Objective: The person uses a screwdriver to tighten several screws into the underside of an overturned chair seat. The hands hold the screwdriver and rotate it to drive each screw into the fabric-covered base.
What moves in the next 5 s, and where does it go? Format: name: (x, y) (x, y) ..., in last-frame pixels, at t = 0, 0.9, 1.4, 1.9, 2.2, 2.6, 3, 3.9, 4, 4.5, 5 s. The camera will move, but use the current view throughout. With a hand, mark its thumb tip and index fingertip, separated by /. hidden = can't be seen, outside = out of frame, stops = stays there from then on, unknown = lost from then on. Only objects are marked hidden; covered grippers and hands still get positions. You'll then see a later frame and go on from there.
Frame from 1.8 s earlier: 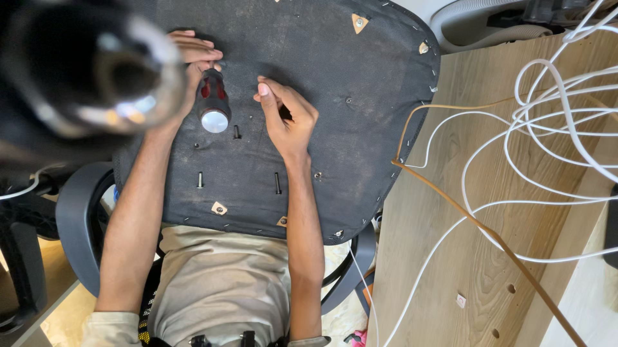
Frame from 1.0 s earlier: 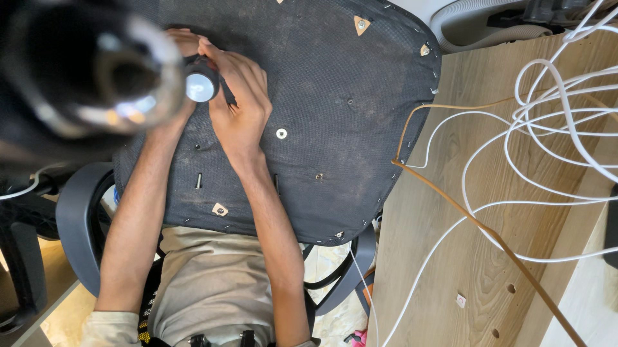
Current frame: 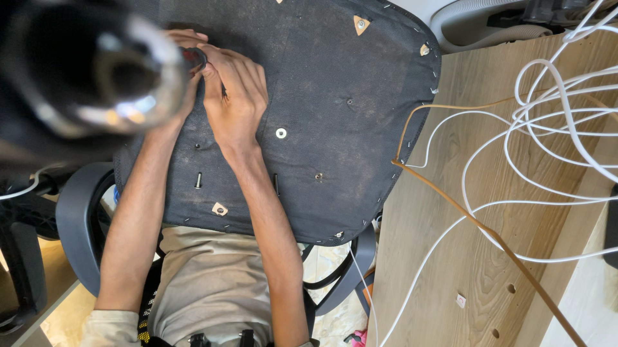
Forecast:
red and black screwdriver: (194, 60) (195, 65) (197, 77) (197, 63) (189, 60) (195, 62) (197, 69) (198, 79) (197, 77) (195, 77) (191, 66)
right hand: (206, 63)/(205, 48) (212, 66)/(200, 49) (211, 66)/(204, 48) (212, 58)/(214, 32) (208, 61)/(198, 38) (209, 60)/(210, 45) (219, 72)/(207, 47) (216, 70)/(207, 54) (210, 68)/(205, 52) (211, 65)/(209, 51) (208, 67)/(201, 54)

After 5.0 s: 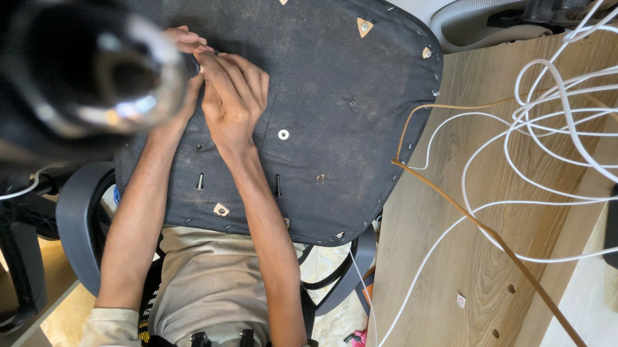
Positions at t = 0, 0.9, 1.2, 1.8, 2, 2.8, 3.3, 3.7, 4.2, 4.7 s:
red and black screwdriver: (191, 66) (211, 79) (202, 82) (195, 72) (199, 75) (195, 72) (191, 64) (198, 78) (196, 78) (204, 84)
left hand: (211, 65)/(200, 48) (208, 59)/(201, 43) (216, 66)/(208, 50) (218, 65)/(207, 50) (217, 67)/(215, 54) (215, 70)/(212, 51) (211, 62)/(206, 45) (219, 69)/(213, 55) (220, 76)/(212, 55) (213, 71)/(214, 53)
right hand: (208, 67)/(201, 54) (207, 69)/(212, 50) (207, 66)/(215, 41) (210, 69)/(199, 53) (214, 67)/(203, 50) (204, 68)/(203, 60) (200, 66)/(196, 48) (209, 66)/(201, 48) (209, 72)/(204, 50) (209, 69)/(206, 50)

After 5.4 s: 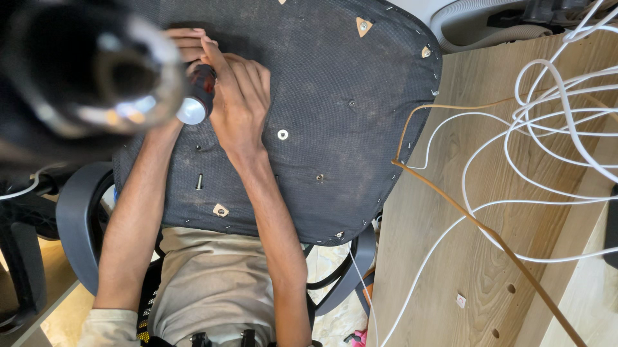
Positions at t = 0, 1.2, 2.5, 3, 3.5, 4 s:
red and black screwdriver: (200, 90) (199, 70) (191, 65) (198, 76) (211, 88) (195, 69)
right hand: (204, 67)/(210, 42) (219, 66)/(207, 46) (204, 64)/(207, 50) (202, 66)/(201, 51) (205, 72)/(210, 57) (207, 66)/(203, 51)

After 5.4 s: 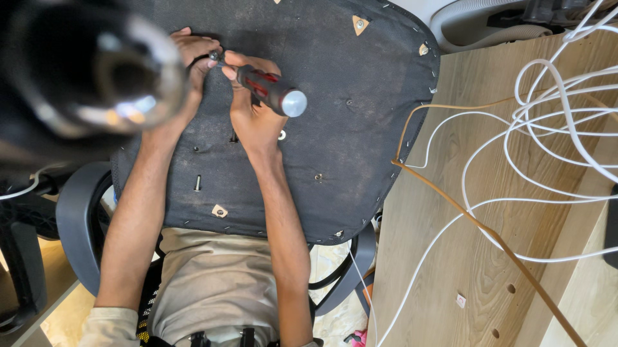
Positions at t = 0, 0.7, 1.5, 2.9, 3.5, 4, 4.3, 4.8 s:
red and black screwdriver: (261, 86) (366, 84) (380, 102) (304, 83) (287, 81) (302, 93) (296, 86) (294, 89)
black fabric-covered chair seat: (280, 114) (280, 114) (262, 104) (240, 98) stops
black screw: (213, 56) (207, 77) hidden hidden hidden hidden hidden hidden
left hand: (215, 54)/(213, 44) (220, 75)/(219, 67) (252, 81)/(255, 77) (297, 93)/(303, 53) (298, 81)/(286, 62) (293, 91)/(305, 67) (290, 80)/(295, 64) (284, 87)/(302, 64)
right hand: (227, 68)/(230, 58) (313, 90)/(319, 86) (344, 85)/(345, 84) (298, 79)/(300, 68) (287, 77)/(289, 68) (291, 78)/(296, 72) (293, 80)/(298, 65) (294, 80)/(300, 70)

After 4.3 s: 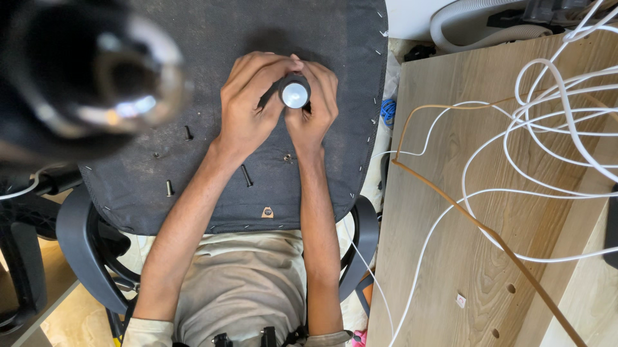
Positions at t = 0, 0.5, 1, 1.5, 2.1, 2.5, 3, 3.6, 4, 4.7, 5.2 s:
red and black screwdriver: (295, 88) (292, 90) (300, 93) (307, 94) (298, 98) (291, 93) (293, 88) (309, 85) (287, 83) (286, 90) (316, 97)
left hand: (289, 81)/(294, 66) (283, 89)/(302, 66) (299, 85)/(303, 67) (288, 95)/(304, 67) (290, 96)/(311, 73) (294, 86)/(298, 70) (285, 89)/(304, 64) (290, 91)/(302, 66) (285, 81)/(296, 59) (303, 87)/(299, 67) (300, 99)/(312, 73)
right hand: (291, 82)/(296, 66) (292, 81)/(298, 71) (289, 84)/(293, 72) (302, 79)/(301, 67) (295, 80)/(303, 77) (293, 79)/(292, 70) (292, 79)/(292, 71) (302, 81)/(301, 72) (294, 82)/(295, 68) (294, 83)/(296, 72) (304, 88)/(308, 72)

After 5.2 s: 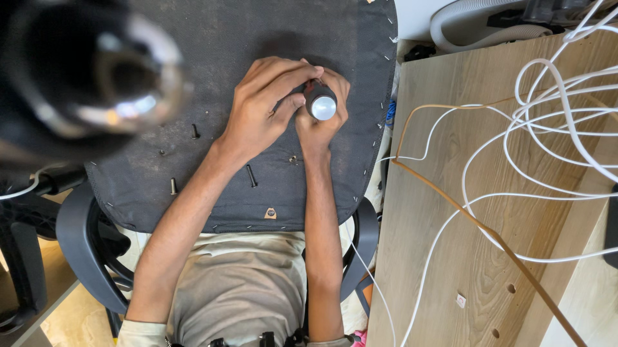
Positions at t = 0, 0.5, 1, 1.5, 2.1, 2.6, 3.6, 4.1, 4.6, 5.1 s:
red and black screwdriver: (318, 96) (318, 103) (318, 101) (309, 102) (317, 102) (318, 100) (310, 102) (308, 105) (296, 101) (296, 109)
left hand: (303, 98)/(315, 72) (301, 103)/(323, 77) (307, 100)/(318, 77) (299, 97)/(312, 79) (301, 101)/(316, 75) (304, 103)/(312, 73) (297, 100)/(310, 79) (294, 107)/(309, 79) (295, 93)/(303, 77) (298, 108)/(321, 78)
right hand: (306, 87)/(310, 70) (298, 87)/(310, 75) (297, 89)/(309, 77) (300, 86)/(304, 74) (304, 89)/(313, 79) (303, 90)/(311, 77) (287, 91)/(300, 71) (298, 88)/(309, 79) (292, 88)/(303, 76) (300, 90)/(308, 82)

